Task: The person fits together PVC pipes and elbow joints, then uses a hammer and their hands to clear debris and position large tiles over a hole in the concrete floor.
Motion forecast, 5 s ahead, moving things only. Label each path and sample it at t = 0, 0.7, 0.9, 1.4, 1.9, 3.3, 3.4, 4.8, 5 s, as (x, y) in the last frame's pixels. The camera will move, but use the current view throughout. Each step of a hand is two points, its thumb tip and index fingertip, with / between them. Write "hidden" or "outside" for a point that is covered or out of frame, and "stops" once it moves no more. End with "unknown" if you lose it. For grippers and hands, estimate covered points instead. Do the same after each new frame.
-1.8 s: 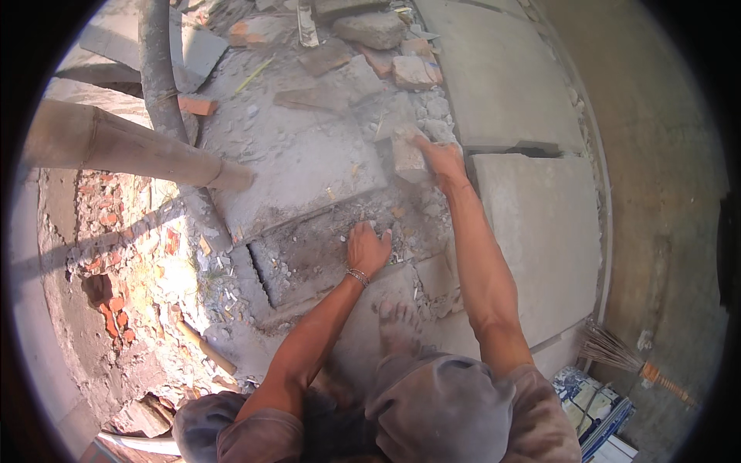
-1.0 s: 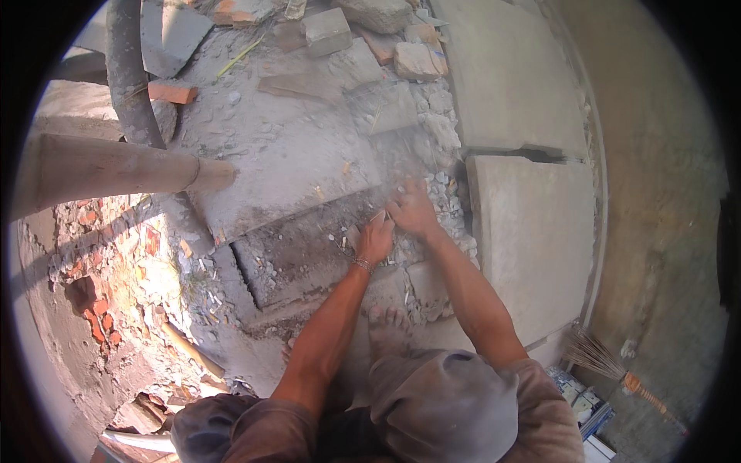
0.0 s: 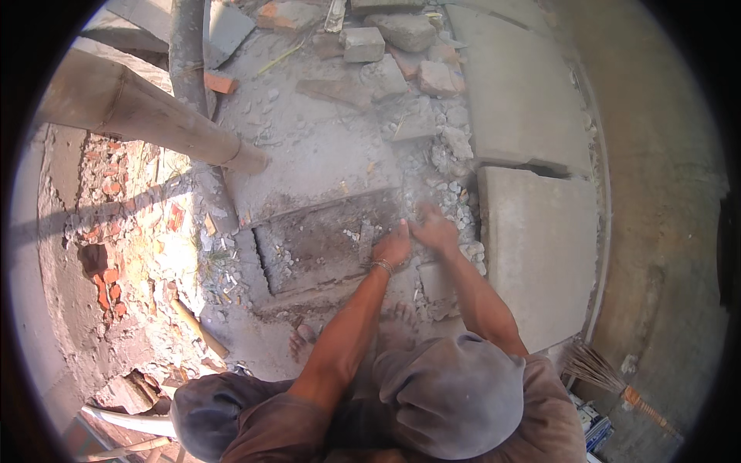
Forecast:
small hammer with yellowish handle: (198, 329) (198, 329) (198, 329) (198, 329) (198, 329) (198, 329) (198, 329) (196, 312) (195, 325)
left hand: (406, 221)/(402, 233) (403, 159)/(402, 173) (339, 50)/(340, 63) (307, 225)/(291, 232) (313, 247)/(309, 244) (217, 364)/(201, 362) (218, 363)/(201, 361) (217, 336)/(212, 334) (212, 350)/(212, 350)
right hand: (411, 223)/(425, 204) (419, 163)/(416, 165) (457, 73)/(449, 79) (343, 254)/(326, 236) (320, 239)/(327, 237) (236, 263)/(257, 247) (236, 264)/(255, 250) (336, 116)/(346, 121) (310, 172)/(337, 152)

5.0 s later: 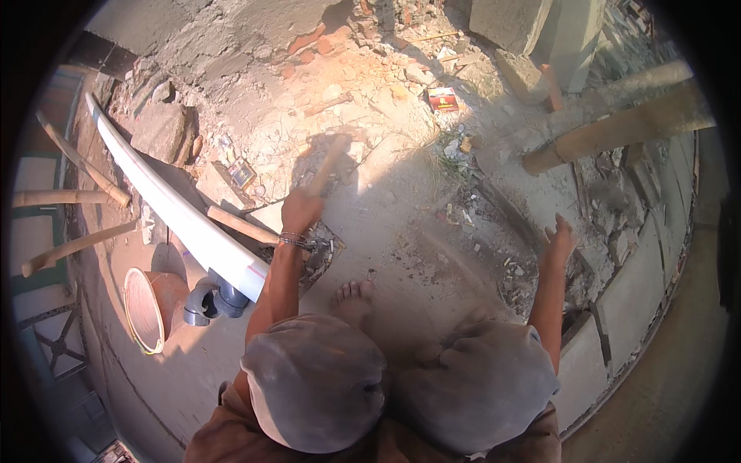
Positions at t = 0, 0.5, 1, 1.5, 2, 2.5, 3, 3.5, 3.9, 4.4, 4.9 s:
small hammer with yellowish handle: (326, 166) (279, 150) (290, 164) stops
large hammer with long wooden handle: (245, 227) (245, 227) (268, 233) (250, 227) (449, 258) (434, 247) (430, 249) (441, 252) (460, 169) (468, 182) (513, 289)
left hand: (317, 199)/(309, 198) (287, 177)/(275, 182) (287, 244)/(289, 237) (272, 228)/(260, 223) (451, 257)/(453, 243) (382, 152)/(380, 156) (339, 148)/(348, 157) (344, 157)/(338, 156) (362, 170)/(351, 173) (378, 170)/(358, 154) (433, 151)/(443, 134)
right hand: (558, 214)/(564, 219) (457, 247)/(468, 241) (466, 269)/(475, 262) (448, 269)/(457, 260) (465, 230)/(452, 234) (456, 222)/(444, 221) (453, 219)/(442, 222) (452, 226)/(445, 230) (456, 201)/(471, 190) (463, 210)/(479, 208) (502, 309)/(513, 314)

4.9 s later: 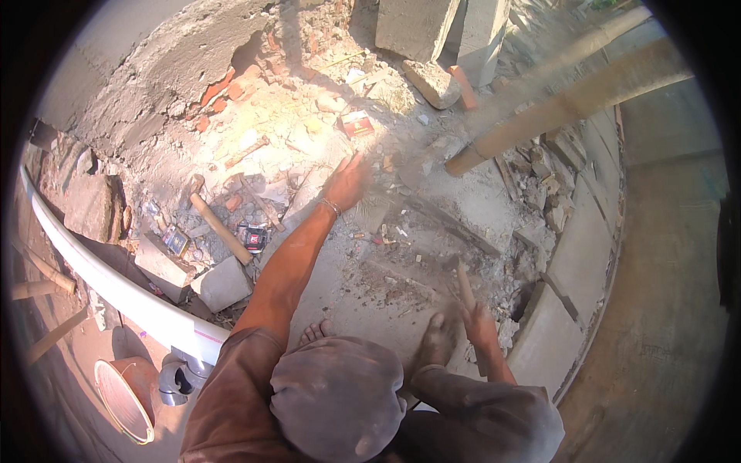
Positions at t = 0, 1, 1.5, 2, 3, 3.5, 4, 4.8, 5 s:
large hammer with long wooden handle: (467, 289) (474, 289) (311, 248) (305, 204) (329, 178) (303, 244) stops
left hand: (362, 182)/(368, 164) (320, 168)/(331, 174) (153, 139)/(170, 132) (138, 250)/(148, 248) (156, 363)/(161, 355) (171, 341)/(176, 336) (180, 391)/(182, 385) (176, 411)/(177, 407) (174, 421)/(176, 418)
right hand: (462, 310)/(473, 312) (467, 310)/(479, 313) (343, 246)/(331, 232) (326, 201)/(313, 192) (352, 170)/(343, 158) (317, 160)/(338, 130) (314, 153)/(331, 130) (317, 158)/(332, 139) (315, 157)/(330, 137)

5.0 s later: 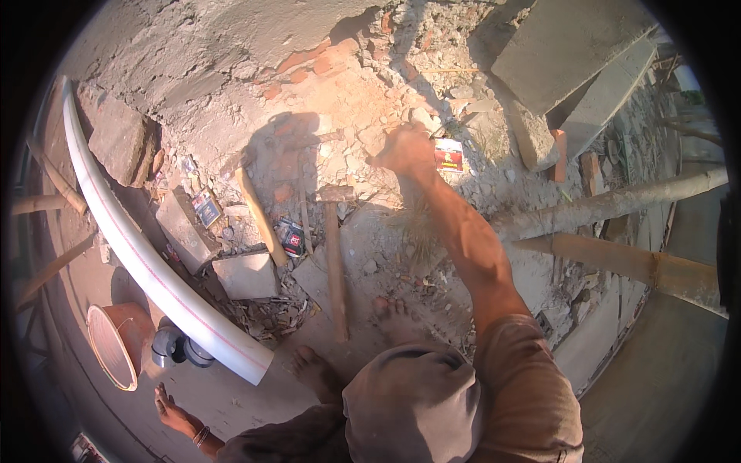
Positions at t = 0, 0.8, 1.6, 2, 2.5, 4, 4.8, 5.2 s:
pale concrete chunk: hidden hidden hidden hidden (480, 137) (510, 158) stops
flat broken concrete tile piece: hidden hidden hidden hidden (377, 238) (366, 234) (562, 158) hidden
left hand: (156, 392)/(158, 385) (167, 427)/(172, 419) (196, 406)/(183, 397) (208, 431)/(186, 416) (191, 444)/(186, 436) (324, 313)/(300, 282) (316, 303)/(295, 279) (304, 285)/(298, 259)
right hand: (373, 163)/(395, 142) (375, 164)/(395, 146) (354, 160)/(394, 132) (370, 152)/(403, 135) (454, 155)/(505, 149) (380, 217)/(415, 206) (570, 162)/(595, 163) (421, 245)/(386, 234)

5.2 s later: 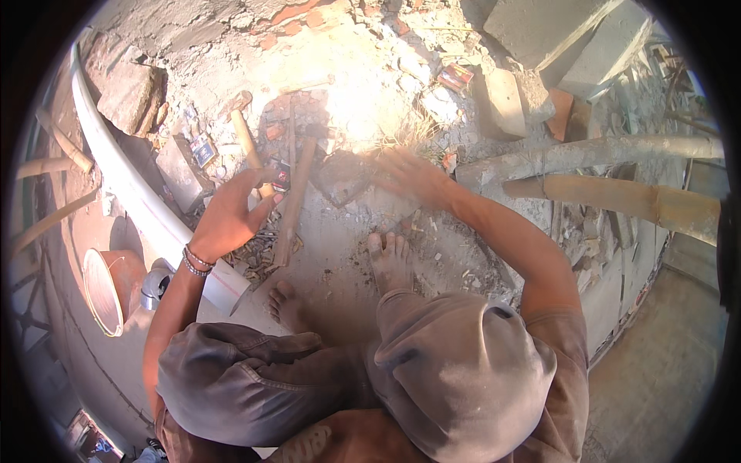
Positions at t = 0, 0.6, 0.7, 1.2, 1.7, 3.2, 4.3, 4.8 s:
left hand: (277, 202)/(274, 177) (291, 200)/(288, 176) (326, 204)/(318, 169) (410, 222)/(390, 159) (405, 214)/(385, 158) (409, 221)/(388, 173) (407, 219)/(391, 180) (406, 221)/(383, 179)
right hand: (409, 189)/(372, 173) (415, 194)/(379, 180) (408, 197)/(375, 179) (421, 203)/(396, 179) (412, 205)/(389, 181) (416, 199)/(395, 173) (414, 199)/(395, 177) (371, 141)/(374, 110)

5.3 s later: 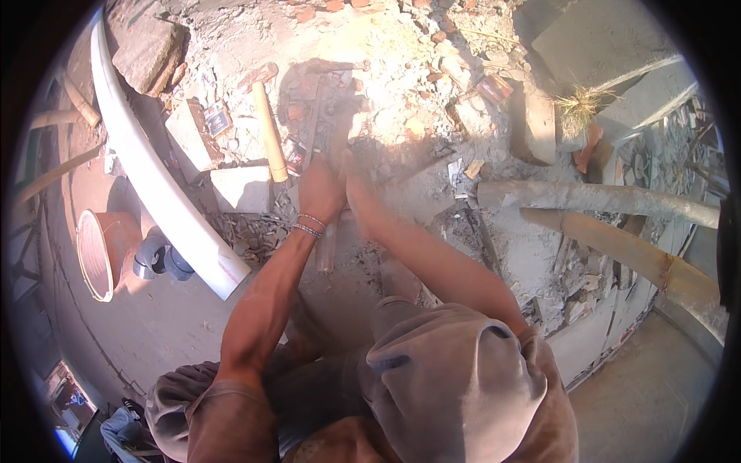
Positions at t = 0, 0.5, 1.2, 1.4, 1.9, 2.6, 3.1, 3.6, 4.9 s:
large hammer with long wooden handle: (332, 191) (463, 97) (456, 163) (431, 78) (434, 77) (444, 156) (487, 308) (472, 310) (429, 271)
left hand: (345, 167)/(330, 165) (290, 50)/(284, 54) (190, 165)/(173, 157) (189, 171)/(169, 164) (186, 175)/(171, 166) (182, 171)/(173, 162) (188, 165)/(178, 165) (140, 182)/(122, 181) (173, 135)/(139, 111)
right hand: (350, 155)/(337, 171) (465, 110)/(482, 111) (449, 164)/(454, 145) (439, 111)/(442, 86) (443, 102)/(455, 87) (424, 163)/(427, 162) (508, 300)/(495, 298) (489, 287)/(470, 295) (435, 246)/(424, 252)

